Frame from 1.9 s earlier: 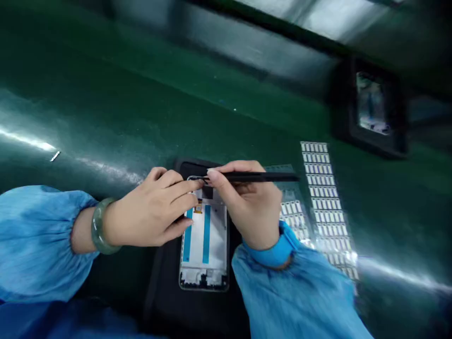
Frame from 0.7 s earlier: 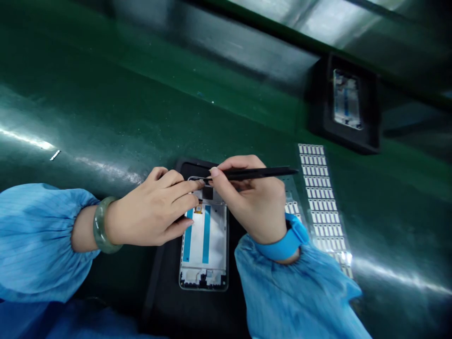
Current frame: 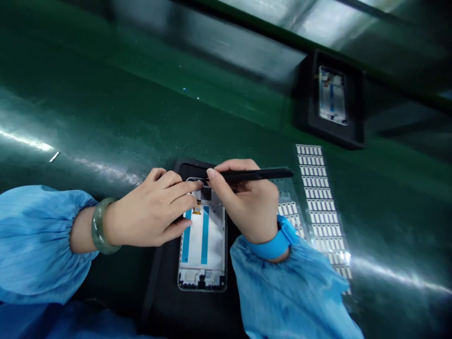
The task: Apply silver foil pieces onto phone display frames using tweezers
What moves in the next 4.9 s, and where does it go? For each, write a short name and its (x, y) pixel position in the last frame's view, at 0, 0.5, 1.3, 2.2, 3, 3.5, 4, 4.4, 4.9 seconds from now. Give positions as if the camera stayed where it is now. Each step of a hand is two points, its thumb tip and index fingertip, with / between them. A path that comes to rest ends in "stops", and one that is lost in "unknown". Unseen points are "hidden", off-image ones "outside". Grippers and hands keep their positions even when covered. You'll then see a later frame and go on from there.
black tweezers: (246, 174) (250, 174) (356, 189) (430, 331) (411, 308) outside (363, 288) (337, 265) (344, 261)
black tray with phone display frame: (198, 248) (198, 248) (199, 242) (187, 90) (185, 28) stops
black tray with red dot and phone display frame: (330, 99) (330, 99) (330, 99) (330, 99) (318, 67) (212, 188) (206, 211) (200, 231) (200, 231)
left hand: (188, 218)/(191, 207) (187, 217)/(190, 205) outside/(230, 291) (183, 119)/(176, 102) (260, 98)/(261, 90) (172, 215)/(170, 210) unknown
right hand: (212, 171)/(216, 173) (211, 169)/(217, 170) (289, 158)/(291, 159) (351, 264)/(366, 266) (343, 257)/(360, 259) (407, 282)/(396, 276) (332, 265)/(329, 261) (311, 246)/(309, 243) (321, 246)/(314, 239)

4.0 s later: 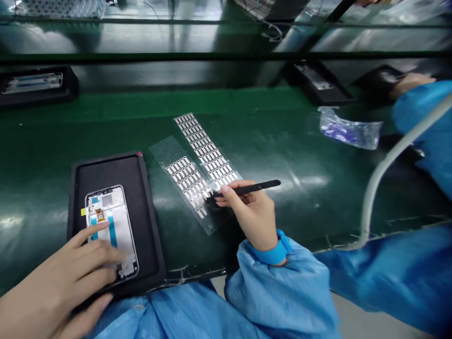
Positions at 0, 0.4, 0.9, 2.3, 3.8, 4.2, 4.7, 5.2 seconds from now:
black tweezers: (244, 190) (232, 185) (232, 180) (184, 180) (129, 165) (130, 167) (134, 166) (128, 167)
black tray with red dot and phone display frame: (116, 197) (117, 214) stops
small silver foil piece: hidden (205, 196) (204, 193) (149, 200) (113, 184) stops
right hand: (221, 186)/(228, 186) (211, 182)/(217, 182) (213, 178)/(218, 177) (161, 181)/(167, 172) (109, 171)/(122, 172) (110, 175)/(121, 175) (116, 173)/(120, 167) (111, 174)/(116, 168)

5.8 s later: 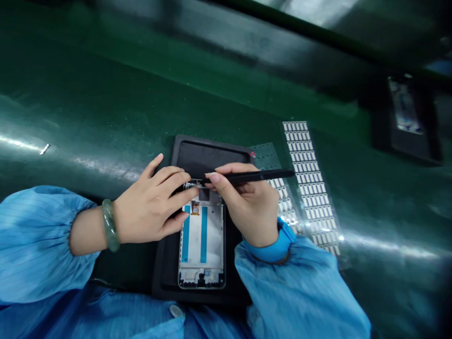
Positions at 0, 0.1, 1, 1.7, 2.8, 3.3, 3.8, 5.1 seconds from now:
black tweezers: (246, 177) (245, 177) (253, 182) (241, 185) (243, 182) (239, 181) (237, 177) (246, 177)
right hand: (211, 174)/(216, 171) (211, 175)/(215, 172) (216, 177)/(219, 173) (208, 179)/(209, 175) (209, 176)/(211, 174) (208, 175)/(208, 175) (206, 174)/(205, 174) (209, 176)/(212, 171)

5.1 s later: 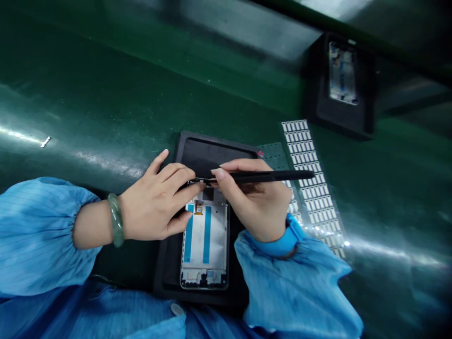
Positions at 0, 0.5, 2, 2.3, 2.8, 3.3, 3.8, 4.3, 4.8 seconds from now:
black tweezers: (256, 176) (257, 178) (252, 188) (252, 191) (257, 187) (246, 189) (248, 191) (251, 176) (262, 182)
right hand: (217, 174)/(219, 168) (217, 173)/(220, 170) (211, 181)/(210, 177) (209, 184)/(208, 179) (213, 182)/(215, 174) (208, 181)/(207, 176) (209, 182)/(208, 177) (212, 172)/(212, 169) (218, 176)/(219, 170)

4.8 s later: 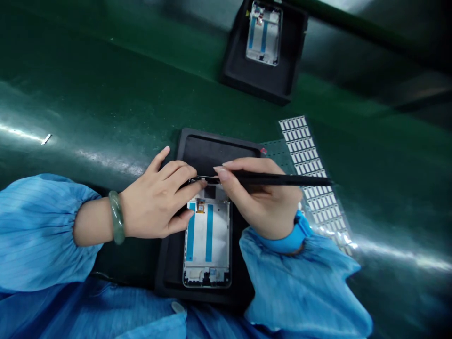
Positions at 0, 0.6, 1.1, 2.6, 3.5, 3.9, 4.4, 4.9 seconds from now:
black tweezers: (267, 179) (266, 178) (264, 179) (253, 187) (251, 194) (258, 191) (253, 191) (253, 192)
left hand: (193, 207)/(205, 184) (202, 176)/(198, 175) (197, 176)/(198, 175) (193, 176)/(193, 178) stops
right hand: (220, 173)/(222, 167) (221, 171)/(223, 166) (219, 174)/(222, 169) (210, 184)/(210, 178) (208, 188)/(208, 181) (214, 186)/(215, 176) (210, 187)/(209, 178) (210, 186)/(210, 179)

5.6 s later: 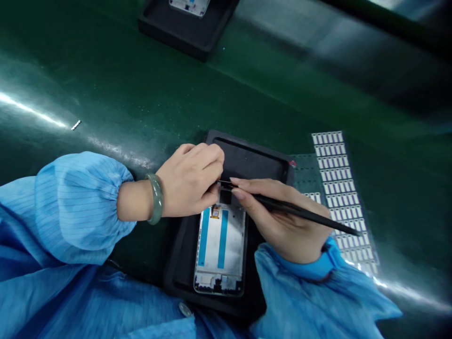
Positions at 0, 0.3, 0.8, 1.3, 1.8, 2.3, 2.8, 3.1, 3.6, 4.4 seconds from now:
black tweezers: (288, 207) (289, 207) (286, 207) (289, 204) (314, 205) (288, 193) (280, 194) (436, 246) (268, 215) (256, 111)
black tray with red dot and phone display frame: (229, 224) (229, 224) (229, 224) (229, 224) (229, 224) (229, 224) (229, 224) (229, 224) (219, 173) outside
left hand: (217, 181)/(215, 181) (217, 181)/(215, 181) (217, 180)/(215, 180) (218, 177)/(213, 181) (218, 177)/(212, 181) (216, 188)/(213, 182) (215, 188)/(213, 182) (215, 183)/(220, 175) (162, 60)/(154, 34) (147, 21)/(139, 16)
right hand: (235, 194)/(237, 186) (234, 195)/(238, 185) (234, 194)/(237, 186) (236, 188)/(239, 182) (245, 186)/(251, 180) (240, 181)/(240, 176) (238, 182)/(240, 177) (352, 195)/(330, 191) (254, 203)/(239, 187) (249, 105)/(242, 103)

